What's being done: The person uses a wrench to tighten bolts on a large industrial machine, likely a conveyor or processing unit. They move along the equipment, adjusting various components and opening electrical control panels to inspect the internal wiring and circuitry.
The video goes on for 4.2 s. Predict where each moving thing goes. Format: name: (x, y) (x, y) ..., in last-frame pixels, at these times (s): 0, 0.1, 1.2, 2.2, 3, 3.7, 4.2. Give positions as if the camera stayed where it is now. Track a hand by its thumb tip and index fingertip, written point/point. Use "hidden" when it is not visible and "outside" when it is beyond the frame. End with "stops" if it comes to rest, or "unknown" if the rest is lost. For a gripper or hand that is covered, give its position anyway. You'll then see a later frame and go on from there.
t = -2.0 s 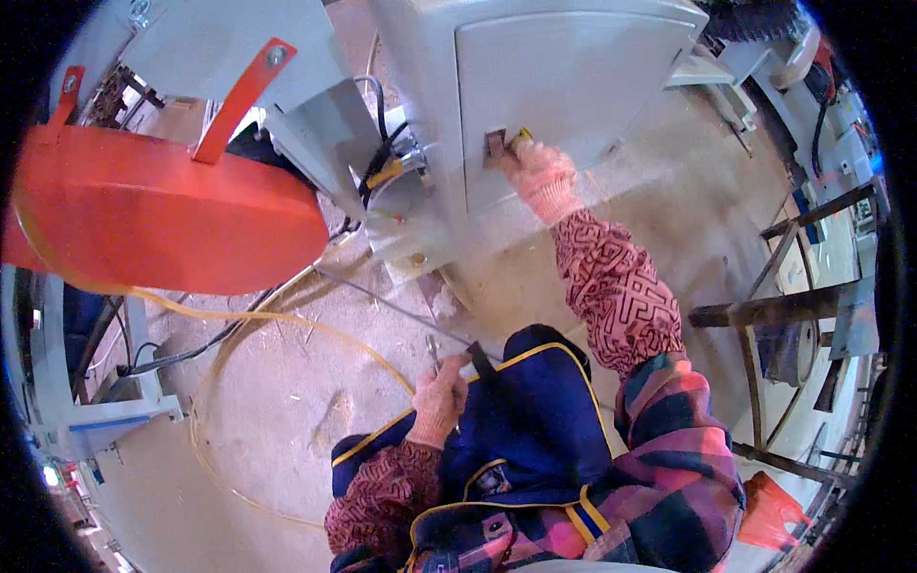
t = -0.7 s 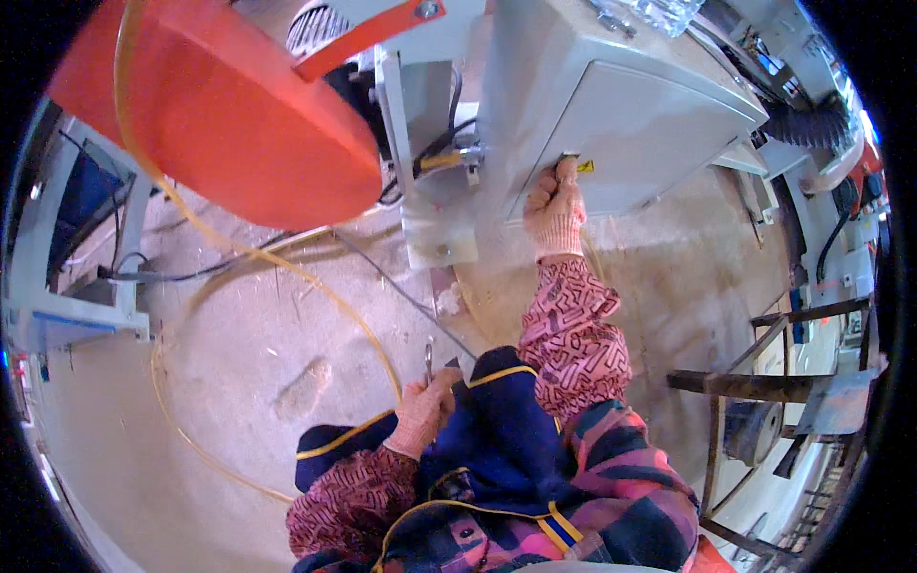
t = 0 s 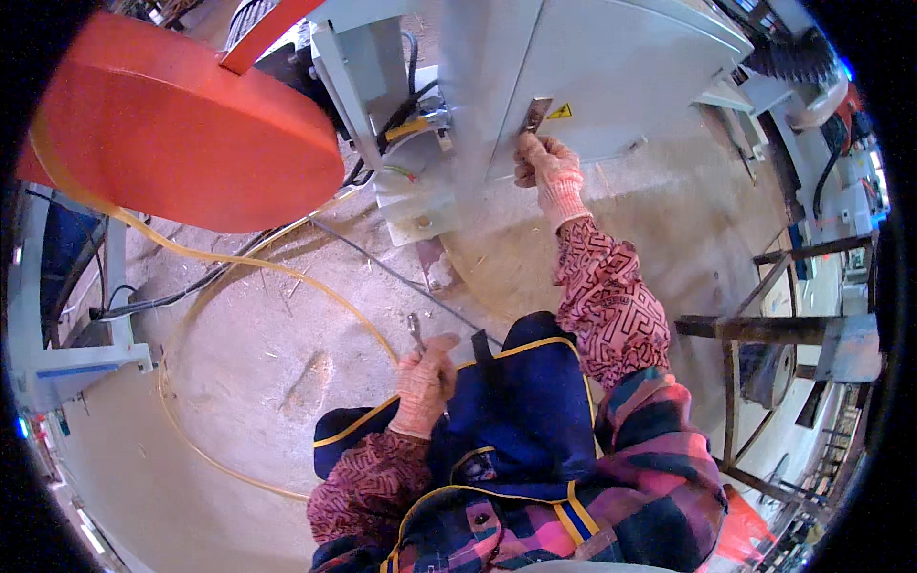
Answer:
silver open-end wrench: (428, 365) (439, 366) (442, 359) (440, 381) (435, 372) (421, 370) (432, 366)
left hand: (447, 342)/(456, 349) (455, 345)/(465, 351) (461, 338)/(469, 346) (459, 370)/(466, 377) (455, 358)/(465, 368) (444, 351)/(448, 361) (453, 350)/(459, 359)
right hand: (531, 135)/(529, 145) (531, 138)/(529, 150) (531, 127)/(534, 139) (572, 103)/(555, 118) (543, 135)/(565, 130) (552, 114)/(537, 132) (540, 122)/(538, 142)

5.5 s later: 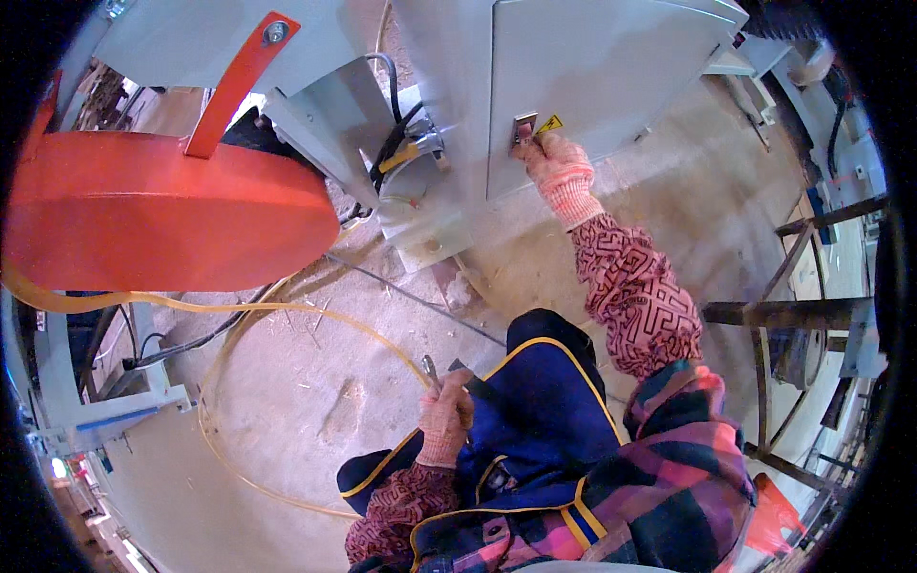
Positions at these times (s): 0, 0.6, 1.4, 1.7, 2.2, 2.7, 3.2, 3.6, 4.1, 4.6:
silver open-end wrench: (440, 395) (463, 397) (445, 417) (437, 418) (437, 321) (515, 38) (490, 146) (492, 119) (554, 215) (555, 334)
grey control box door: (595, 83) (595, 83) (595, 83) (595, 83) (595, 83) (595, 83) (595, 83) (595, 83) (616, 93) (731, 185)
left hand: (462, 375)/(470, 382) (486, 376)/(494, 383) (465, 395)/(470, 402) (453, 395)/(461, 407) (452, 297)/(462, 300) (503, 50)/(480, 7) (501, 148)/(485, 134) (522, 129)/(485, 138) (571, 222)/(548, 213) (582, 338)/(577, 321)
right hand: (515, 148)/(529, 148) (519, 120)/(515, 145) (524, 119)/(515, 142) (528, 124)/(512, 140) (517, 120)/(508, 146) (522, 131)/(511, 153) (502, 140)/(500, 144) (497, 128)/(490, 133) (580, 199)/(557, 187) (704, 303)/(718, 276)

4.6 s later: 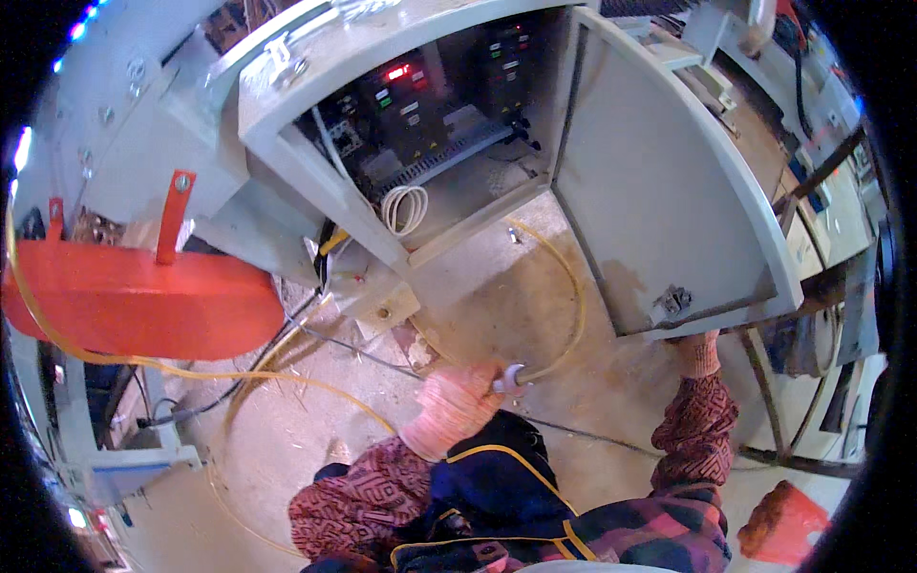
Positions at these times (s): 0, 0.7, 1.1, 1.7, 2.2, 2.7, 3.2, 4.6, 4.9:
silver open-end wrench: (473, 387) (543, 395) (534, 390) (540, 391) (543, 390) (540, 390) (540, 394) (443, 429) (447, 432)
grey control box door: (659, 193) (666, 187) (661, 188) (667, 181) (674, 185) (658, 180) (646, 185) (429, 139) (427, 168)
left hand: (502, 388)/(497, 372) (567, 405)/(564, 382) (560, 402)/(558, 379) (564, 404)/(556, 385) (567, 402)/(560, 385) (563, 403)/(556, 384) (564, 402)/(560, 387) (449, 434)/(453, 411) (460, 429)/(457, 405)
right hand: (660, 328)/(673, 295) (670, 304)/(678, 279) (680, 290)/(675, 277) (688, 298)/(678, 286) (701, 293)/(683, 283) (692, 290)/(677, 282) (677, 292)/(660, 282) (457, 210)/(443, 201) (482, 186)/(489, 179)

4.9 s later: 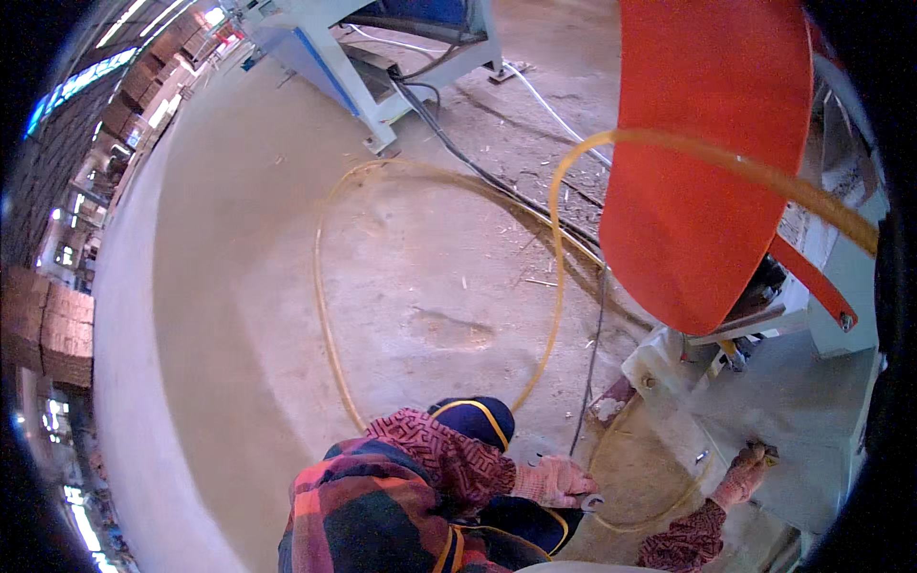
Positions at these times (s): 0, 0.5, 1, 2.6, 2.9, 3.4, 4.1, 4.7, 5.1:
silver open-end wrench: (567, 484) (496, 478) (113, 349) hidden hidden hidden hidden (165, 70) (196, 43)
left hand: (576, 499)/(594, 487) (524, 474)/(527, 476) (110, 305)/(130, 309) (164, 130)/(164, 138) (173, 107)/(173, 114) (164, 98)/(163, 104) (153, 82)/(152, 86) (168, 66)/(166, 71) (197, 41)/(198, 42)
right hand: (753, 447)/(754, 445) (539, 498)/(541, 487) (146, 458)/(190, 462) (189, 82)/(199, 84) (199, 64)/(205, 66) (188, 66)/(192, 69) (184, 56)/(187, 58) (185, 53)/(188, 56) (222, 50)/(225, 53)

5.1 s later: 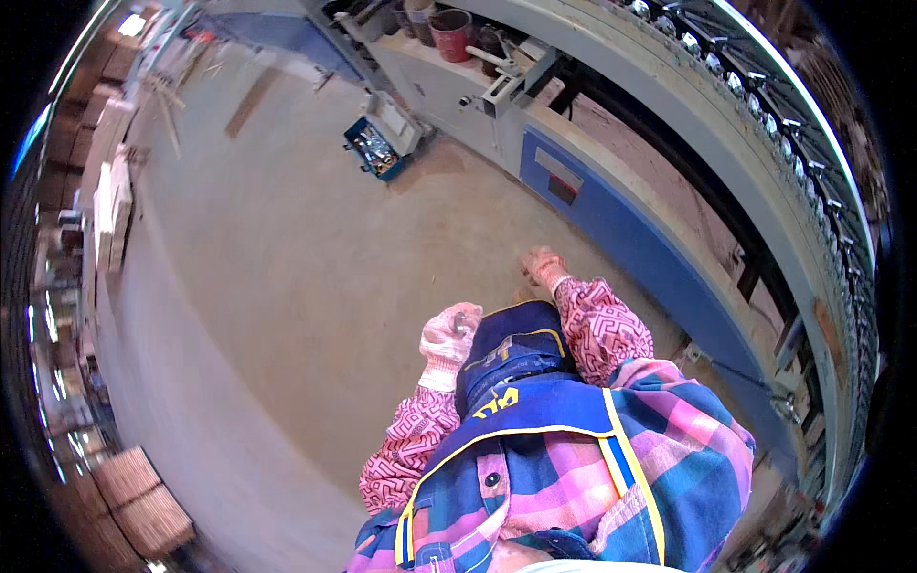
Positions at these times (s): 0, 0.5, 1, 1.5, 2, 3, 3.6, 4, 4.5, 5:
silver open-end wrench: (460, 324) (409, 271) (400, 276) (392, 254) (404, 291) (414, 429) (364, 444) (385, 432) (347, 417) (254, 402)
left hand: (470, 319)/(466, 313) (416, 258)/(420, 264) (385, 249)/(404, 260) (383, 219)/(399, 233) (402, 258)/(418, 275) (411, 390)/(426, 398) (359, 415)/(361, 423) (402, 423)/(404, 426) (352, 412)/(360, 414) (245, 391)/(252, 388)
right hand: (519, 263)/(522, 263) (522, 258)/(530, 261) (461, 221)/(466, 223) (468, 248)/(471, 242) (457, 330)/(461, 327) (493, 426)/(492, 423) (473, 441)/(475, 432) (496, 426)/(500, 417) (497, 416)/(499, 417) (306, 358)/(316, 355)

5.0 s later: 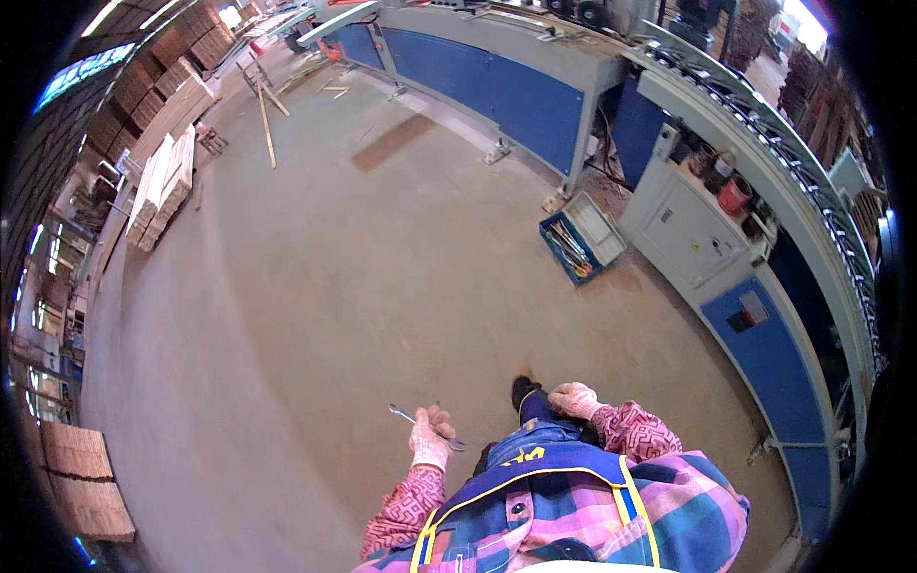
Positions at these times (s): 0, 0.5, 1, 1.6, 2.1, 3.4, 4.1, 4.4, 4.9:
silver open-end wrench: (427, 427) (353, 287) (325, 167) (296, 118) (291, 92) (358, 99) (357, 92) stops
large blue cabinet door: (440, 69) (440, 69) (440, 69) (440, 69) (440, 69) (440, 69) (430, 63) (420, 62) (413, 66)
left hand: (419, 407)/(435, 407) (338, 279)/(361, 278) (328, 161)/(331, 162) (299, 114)/(299, 117) (296, 88)/(298, 91) (362, 101)/(363, 99) (361, 89)/(364, 92) (359, 88)/(362, 92) (352, 85)/(355, 89)
right hand: (553, 397)/(554, 398) (460, 242)/(467, 248) (416, 168)/(418, 172) (370, 108)/(373, 111) (340, 93)/(341, 97) (396, 57)/(399, 64) (394, 61)/(393, 63) (385, 56)/(384, 58) (377, 62)/(375, 65)

